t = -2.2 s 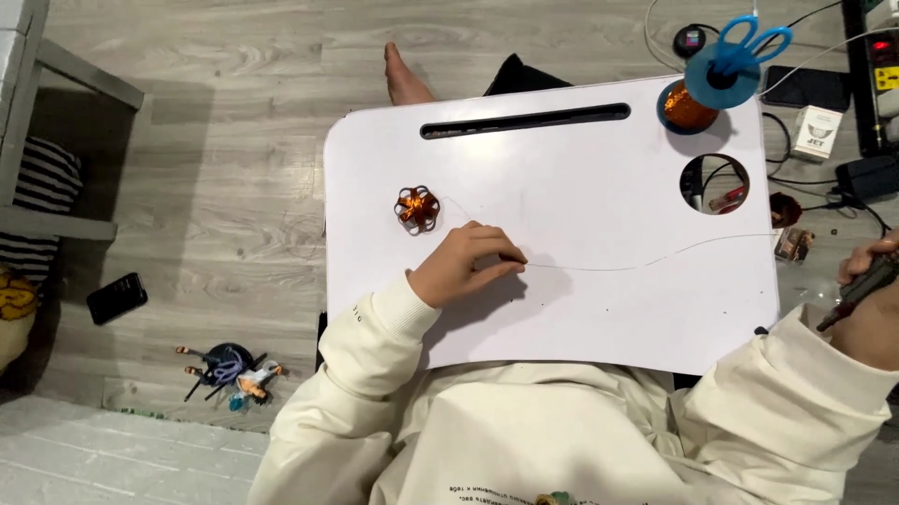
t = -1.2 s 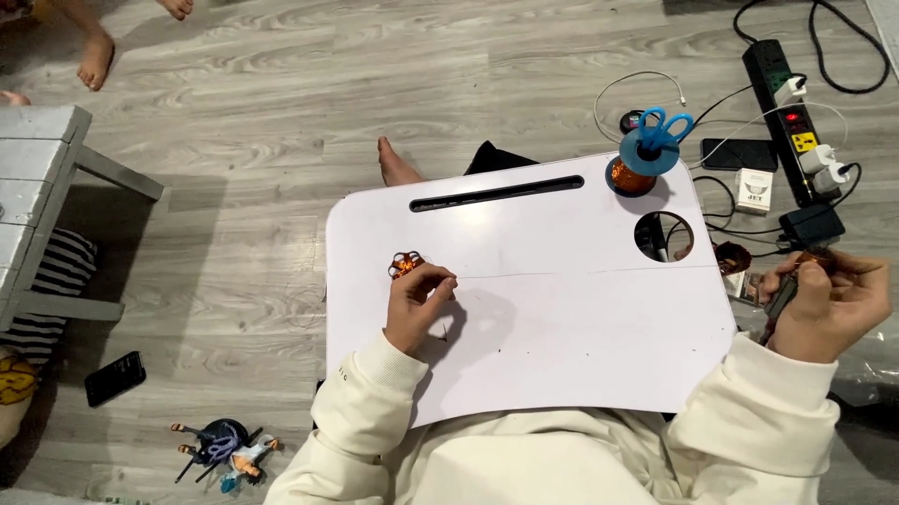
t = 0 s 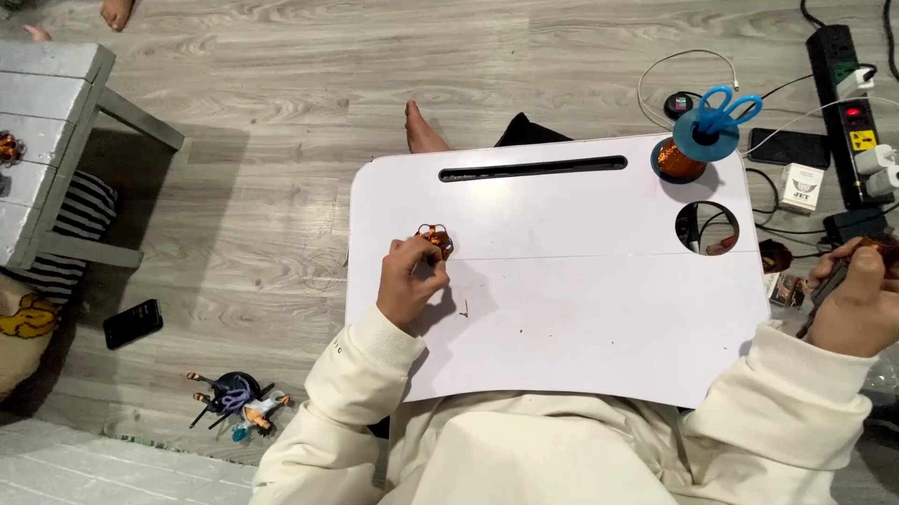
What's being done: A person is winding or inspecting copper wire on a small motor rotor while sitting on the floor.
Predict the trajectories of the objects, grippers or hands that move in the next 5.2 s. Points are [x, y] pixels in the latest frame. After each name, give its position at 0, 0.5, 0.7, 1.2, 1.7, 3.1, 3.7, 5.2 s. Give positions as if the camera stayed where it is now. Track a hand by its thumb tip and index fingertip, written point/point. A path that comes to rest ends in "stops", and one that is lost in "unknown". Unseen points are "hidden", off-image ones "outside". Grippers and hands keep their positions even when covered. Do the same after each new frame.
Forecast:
small motor rotor with copper windings: [837, 275] [857, 288] [861, 299] [850, 281] [768, 248] [594, 221] [579, 197] [604, 225]
thin copper wire strand: [604, 255] [602, 258] [602, 257] [597, 248] [567, 361] [546, 319] [561, 293] [569, 307]
left hand: [444, 271]/[440, 260] [437, 270]/[432, 260] [430, 259]/[428, 258] [407, 256]/[402, 248] [390, 224]/[386, 194] [571, 223]/[561, 216] [559, 195]/[553, 194] [588, 242]/[570, 225]
right hand: [862, 253]/[840, 260] [878, 253]/[864, 257] [885, 255]/[868, 259] [883, 257]/[861, 262] [765, 246]/[803, 244] [610, 221]/[619, 192] [589, 210]/[566, 159] [617, 254]/[584, 202]

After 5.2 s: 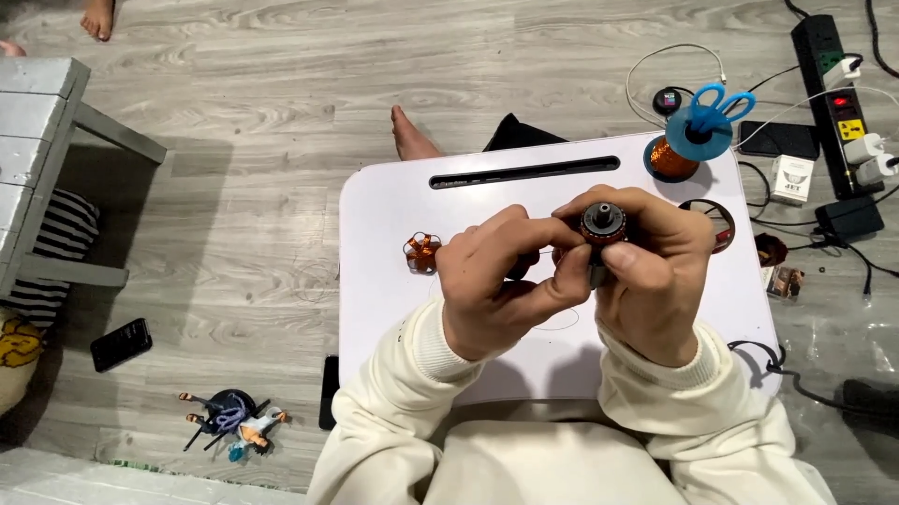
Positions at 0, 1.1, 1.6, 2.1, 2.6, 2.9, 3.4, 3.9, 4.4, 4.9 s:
small motor rotor with copper windings: [603, 234] [610, 247] [587, 225] [597, 241] [600, 249] [603, 255] [610, 257] [607, 254] [611, 243] [606, 239]
thin copper wire strand: [570, 321] [569, 329] [567, 315] [570, 324] [571, 326] [569, 328] [555, 264] [562, 329] [550, 256] [551, 248]
left hand: [587, 254]/[568, 238] [586, 260]/[570, 248] [577, 239]/[556, 230] [578, 252]/[561, 244] [576, 261]/[563, 250] [581, 269]/[567, 255] [585, 268]/[572, 253] [581, 269]/[564, 256] [592, 263]/[571, 249] [587, 251]/[570, 240]
right hand: [617, 264]/[581, 211] [627, 265]/[627, 211] [604, 246]/[574, 190] [613, 266]/[571, 197] [620, 277]/[576, 214] [620, 283]/[579, 212] [623, 290]/[575, 225] [615, 286]/[568, 208] [606, 276]/[630, 214] [626, 267]/[603, 195]

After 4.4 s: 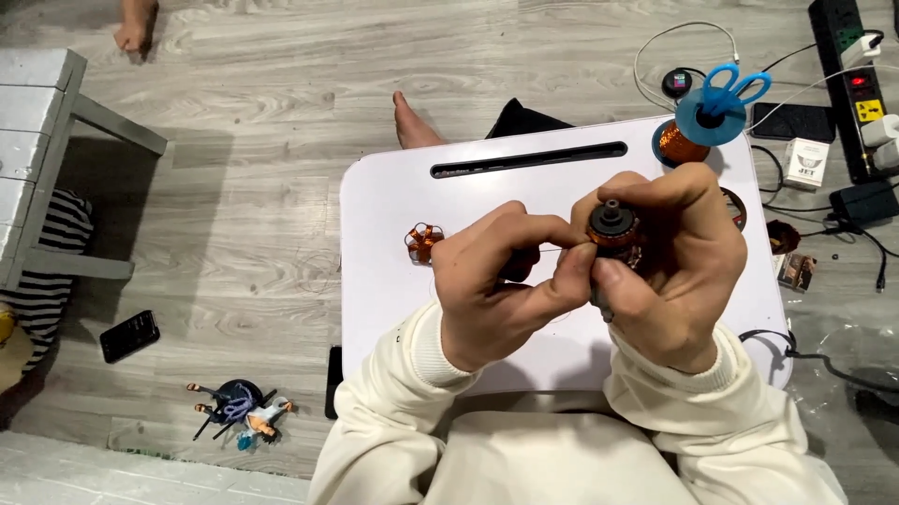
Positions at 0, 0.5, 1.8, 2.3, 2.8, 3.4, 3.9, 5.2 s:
small motor rotor with copper windings: [612, 234] [607, 231] [627, 250] [629, 225] [623, 207] [630, 206] [633, 207] [623, 214]
thin copper wire strand: [549, 250] [551, 241] [547, 335] [538, 325] [541, 311] [544, 311] [546, 313] [539, 319]
left hand: [593, 256]/[570, 242] [587, 243]/[569, 232] [591, 268]/[583, 250] [582, 254]/[575, 232] [584, 237]/[571, 220] [590, 237]/[576, 222] [592, 238]/[578, 224] [588, 250]/[574, 231]
right hand: [608, 269]/[632, 204] [629, 260]/[605, 184] [646, 269]/[620, 209] [652, 234]/[622, 180] [624, 237]/[608, 160] [643, 227]/[613, 163] [643, 224]/[615, 164] [639, 230]/[606, 170]

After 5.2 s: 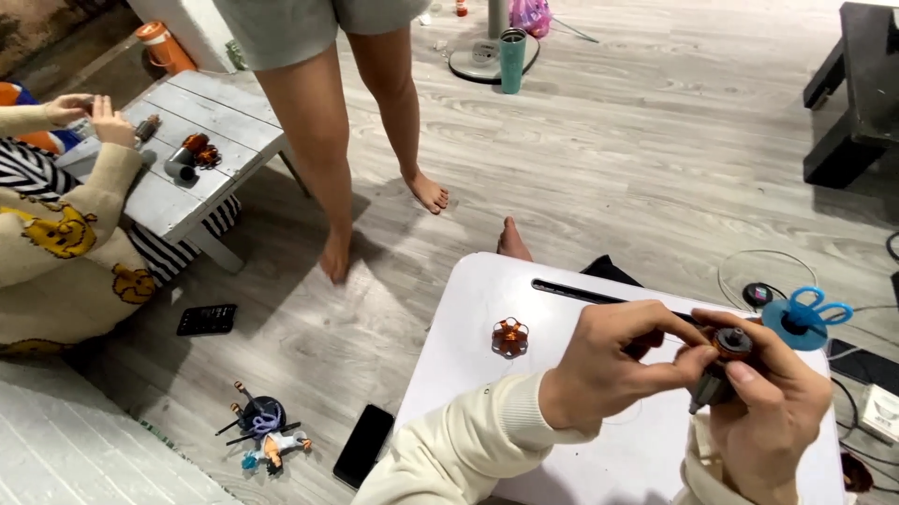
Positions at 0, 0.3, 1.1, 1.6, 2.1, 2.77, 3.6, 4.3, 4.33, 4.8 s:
small motor rotor with copper windings: [723, 356] [720, 366] [728, 378] [710, 379] [711, 364] [723, 384] [696, 340] [712, 368] [712, 368] [723, 371]
thin copper wire strand: [632, 417] [642, 404] [671, 365] [658, 366] [663, 354] [665, 368] [652, 335] [661, 350] stops
left hand: [705, 365]/[696, 347] [702, 370]/[697, 355] [709, 375]/[707, 368] [695, 377]/[688, 370] [699, 371]/[689, 358] [702, 395]/[695, 374] [681, 351]/[676, 338] [695, 367]/[683, 356] [696, 368]/[683, 355] [703, 372]/[693, 357]
right hand: [737, 374]/[714, 317] [729, 393]/[711, 322] [710, 390]/[695, 345] [685, 385]/[725, 361] [720, 394]/[711, 331] [728, 410]/[742, 364] [688, 378]/[685, 310] [730, 391]/[697, 331] [731, 392]/[697, 333] [735, 390]/[702, 337]

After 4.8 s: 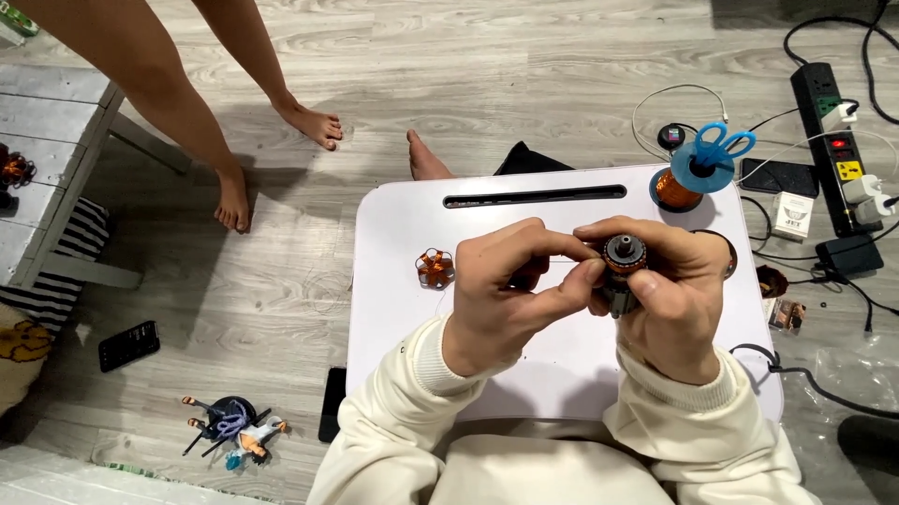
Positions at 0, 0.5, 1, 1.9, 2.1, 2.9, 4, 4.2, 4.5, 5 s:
small motor rotor with copper windings: [622, 265] [590, 245] [594, 262] [616, 269] [614, 268] [608, 251] [612, 261] [613, 264] [612, 258] [596, 243]
left hand: [599, 277]/[586, 263] [567, 260]/[558, 245] [574, 255]/[570, 251] [596, 272]/[589, 268] [597, 271]/[590, 268] [591, 254]/[581, 250] [590, 263]/[583, 260] [588, 262]/[584, 258] [585, 261]/[577, 258] [577, 251]/[568, 246]
right hand: [636, 283]/[596, 234] [573, 286]/[565, 178] [610, 273]/[577, 249] [613, 286]/[590, 290] [611, 287]/[586, 289] [601, 264]/[570, 244] [608, 280]/[569, 253] [610, 284]/[569, 251] [589, 276]/[617, 228] [580, 266]/[587, 220]

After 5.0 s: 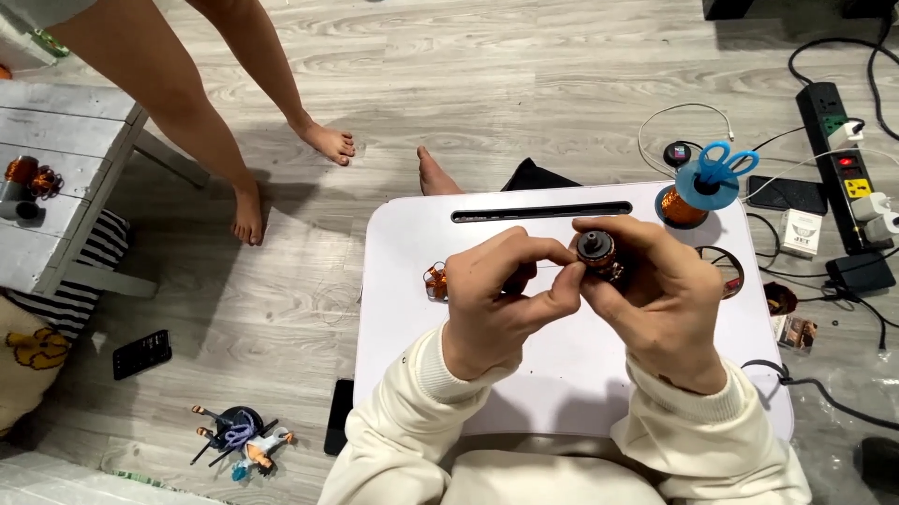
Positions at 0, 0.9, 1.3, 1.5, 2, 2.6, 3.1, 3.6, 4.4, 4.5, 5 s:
small motor rotor with copper windings: [598, 254] [622, 279] [615, 276] [595, 260] [608, 265] [619, 275] [607, 277] [615, 293] [604, 257] [596, 262] [610, 275]
thin copper wire strand: [549, 267] [566, 277] [560, 276] [543, 266] [556, 271] [563, 286] [553, 281] hidden hidden hidden [555, 275]
left hand: [579, 262]/[571, 257] [596, 273]/[591, 271] [591, 274]/[586, 272] [575, 259]/[570, 256] [590, 265]/[579, 262] [596, 282]/[588, 281] [582, 278]/[575, 275] [582, 306]/[570, 293] [574, 275]/[568, 258] [569, 269]/[557, 262] [583, 272]/[575, 269]
right hand: [583, 277]/[589, 232] [626, 302]/[606, 262] [619, 293]/[595, 250] [607, 271]/[569, 225] [614, 289]/[572, 232] [608, 304]/[573, 253] [573, 284]/[612, 248] [584, 321]/[613, 270] [610, 284]/[585, 227] [605, 286]/[583, 230] [612, 294]/[584, 237]

